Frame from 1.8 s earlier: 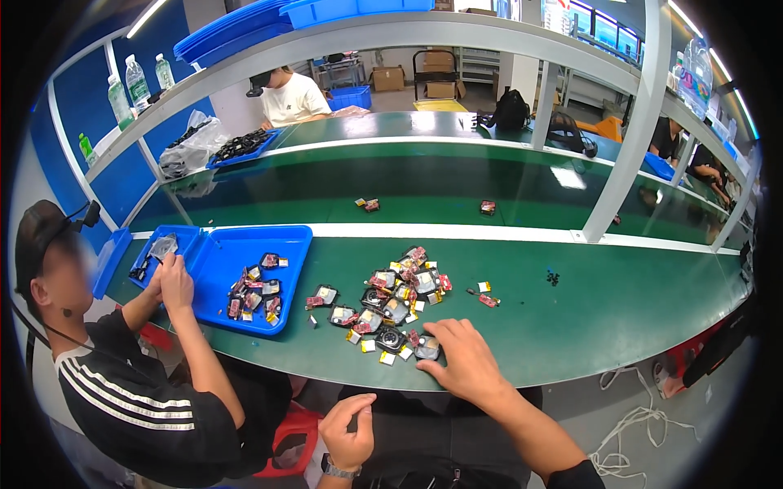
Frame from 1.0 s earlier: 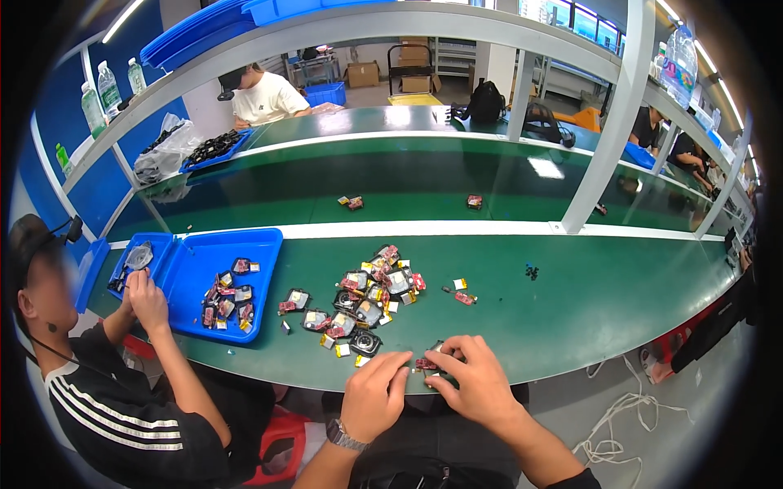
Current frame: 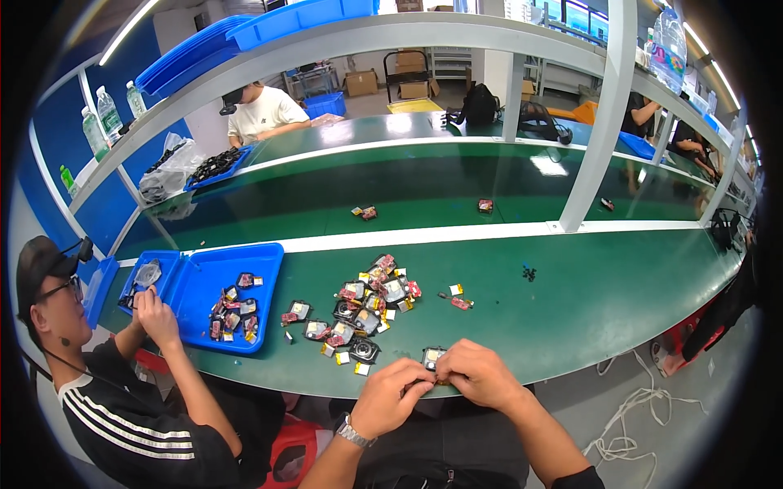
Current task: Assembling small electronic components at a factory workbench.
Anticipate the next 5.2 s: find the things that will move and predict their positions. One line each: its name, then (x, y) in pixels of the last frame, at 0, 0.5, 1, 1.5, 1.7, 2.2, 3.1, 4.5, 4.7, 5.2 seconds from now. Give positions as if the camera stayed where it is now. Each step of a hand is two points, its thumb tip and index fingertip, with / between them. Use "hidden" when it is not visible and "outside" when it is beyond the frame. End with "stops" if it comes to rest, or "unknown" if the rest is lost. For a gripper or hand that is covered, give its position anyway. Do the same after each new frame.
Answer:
black watch casing with red circuit board and battery: (433, 361) (433, 360) (432, 363) (429, 383) (428, 394) (432, 407) (427, 411) stops
left hand: (427, 383)/(429, 377) (423, 373)/(420, 371) (432, 359)/(437, 347) (422, 395)/(427, 369) (421, 408)/(424, 381) (413, 415)/(424, 398) (411, 417)/(417, 401) stops
right hand: (445, 374)/(444, 373) (434, 379)/(433, 370) (437, 391)/(434, 384) (438, 399)/(440, 391) (436, 405)/(440, 399) (435, 421)/(439, 415) (427, 423)/(427, 412) stops

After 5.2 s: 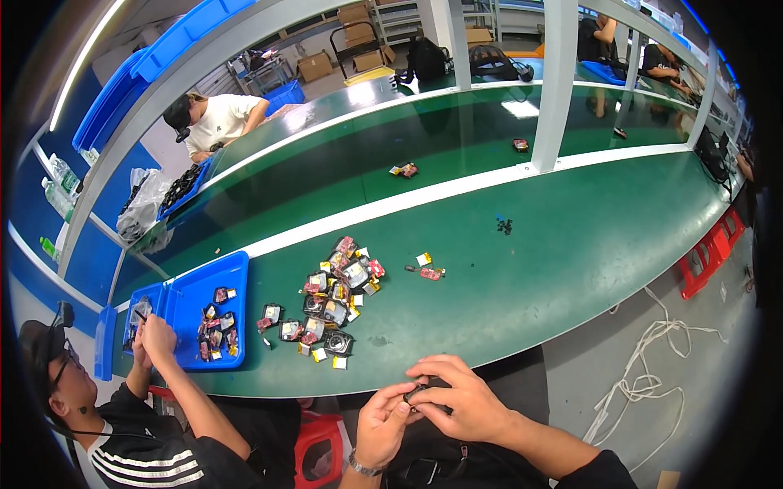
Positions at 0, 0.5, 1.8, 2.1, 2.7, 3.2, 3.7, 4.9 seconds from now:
left hand: (404, 403)/(410, 384) (404, 403)/(407, 383) (398, 403)/(400, 384) (390, 405)/(394, 385) (396, 400)/(397, 385) (404, 406)/(403, 378) (404, 406)/(403, 380) (396, 407)/(397, 383)

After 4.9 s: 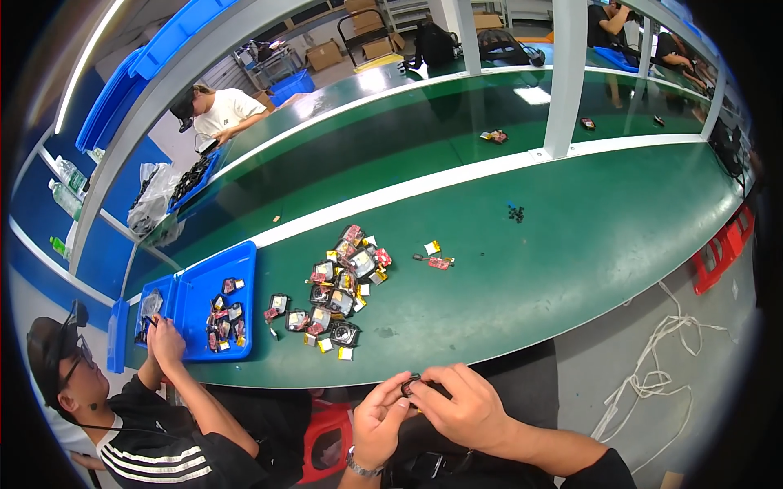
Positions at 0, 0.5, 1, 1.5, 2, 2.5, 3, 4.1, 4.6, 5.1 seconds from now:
black watch casing with red circuit board and battery: (412, 386) (414, 375) (417, 366) (418, 359) (419, 360) (417, 360) (417, 362) (414, 354) (432, 342) (427, 337)
left hand: (402, 399)/(404, 375) (406, 378)/(411, 354) (405, 367)/(411, 352) (408, 354)/(408, 345) (408, 357)/(412, 349) (408, 357)/(410, 351) (406, 358)/(412, 350) (389, 345)/(392, 338) (124, 81)/(131, 84) (179, 66)/(192, 64)
right hand: (426, 395)/(419, 385) (422, 385)/(421, 375) (424, 375)/(425, 365) (424, 359)/(425, 352) stops

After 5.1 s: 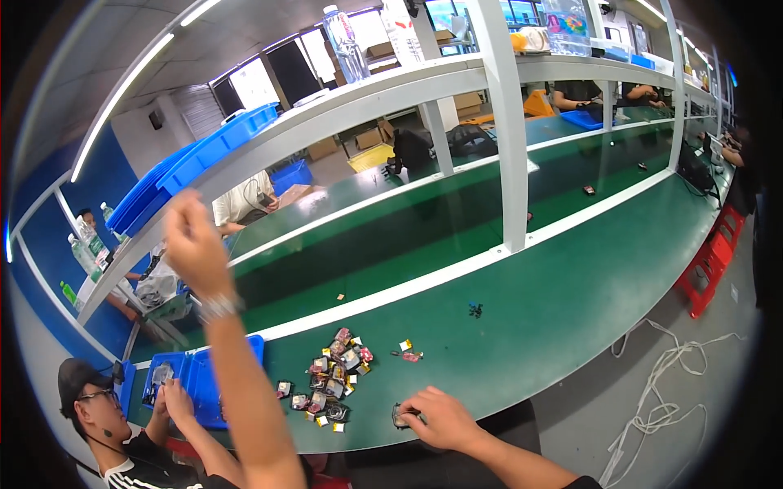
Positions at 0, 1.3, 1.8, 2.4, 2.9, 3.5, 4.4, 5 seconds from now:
tiny black button piece: hidden hidden hidden hidden hidden (484, 303) (410, 446) (389, 434)
left hand: (192, 202)/(202, 198) (329, 420)/(332, 412) (360, 443)/(364, 436) (352, 454)/(353, 450) (360, 470)/(362, 467) (387, 472)/(389, 469) (401, 457)/(412, 451) (385, 436)/(385, 431)
right hand: (407, 417)/(406, 413) (633, 244)/(651, 232) (631, 262)/(630, 263) (439, 223)/(438, 227) (336, 212)/(346, 207) (490, 301)/(490, 299) (412, 454)/(408, 448) (423, 415)/(412, 408)

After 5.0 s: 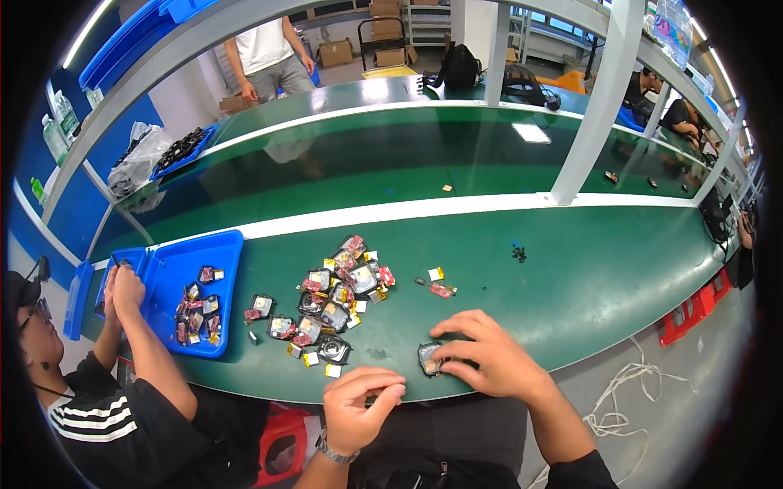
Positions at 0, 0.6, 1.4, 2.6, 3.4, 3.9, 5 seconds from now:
black watch casing with red circuit board and battery: (432, 358) (419, 358) (419, 359) (417, 362) (417, 363) (414, 362) (417, 372)
left hand: (396, 385)/(398, 379) (401, 386)/(402, 377) (407, 392)/(406, 384) (407, 391)/(403, 384) (404, 383)/(401, 379) (398, 384)/(397, 376) (409, 372)/(406, 360)
right hand: (447, 365)/(437, 355) (423, 379)/(424, 371) (422, 383)/(421, 376) (419, 389)/(420, 380) (422, 388)/(418, 375) (418, 384)/(416, 374) (429, 392)/(425, 385)

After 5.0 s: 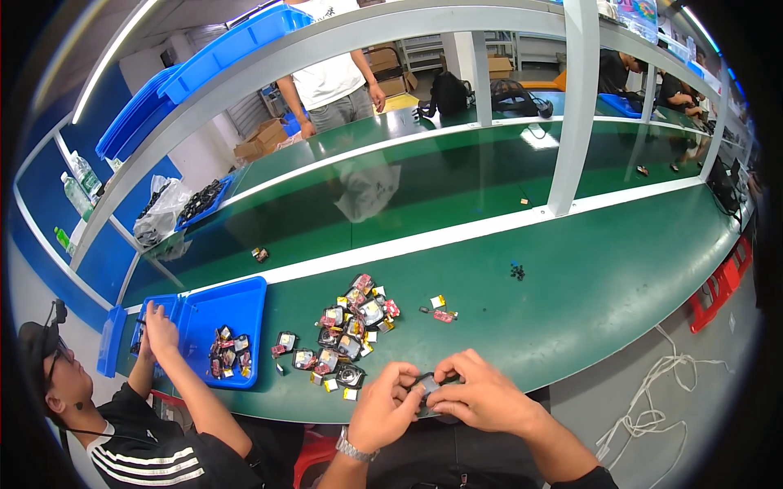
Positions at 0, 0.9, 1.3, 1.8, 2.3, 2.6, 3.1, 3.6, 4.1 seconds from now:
black watch casing with red circuit board and battery: (427, 391) (428, 426) (434, 429) (433, 434) (438, 440) (430, 433) (435, 436) (433, 433) (429, 436)
left hand: (421, 392)/(418, 381) (422, 441)/(419, 419) (423, 445)/(427, 432) (428, 450)/(429, 438) (426, 445)/(426, 436) (424, 441)/(421, 425) (424, 443)/(425, 430) (417, 445)/(419, 432) (413, 447)/(415, 434)
right hand: (438, 409)/(433, 402) (439, 444)/(436, 435) (445, 445)/(441, 439) (445, 437)/(441, 435) (440, 451)/(440, 440) (440, 443)/(438, 433) (446, 446)/(442, 439) (435, 449)/(434, 439) (432, 452)/(425, 442)

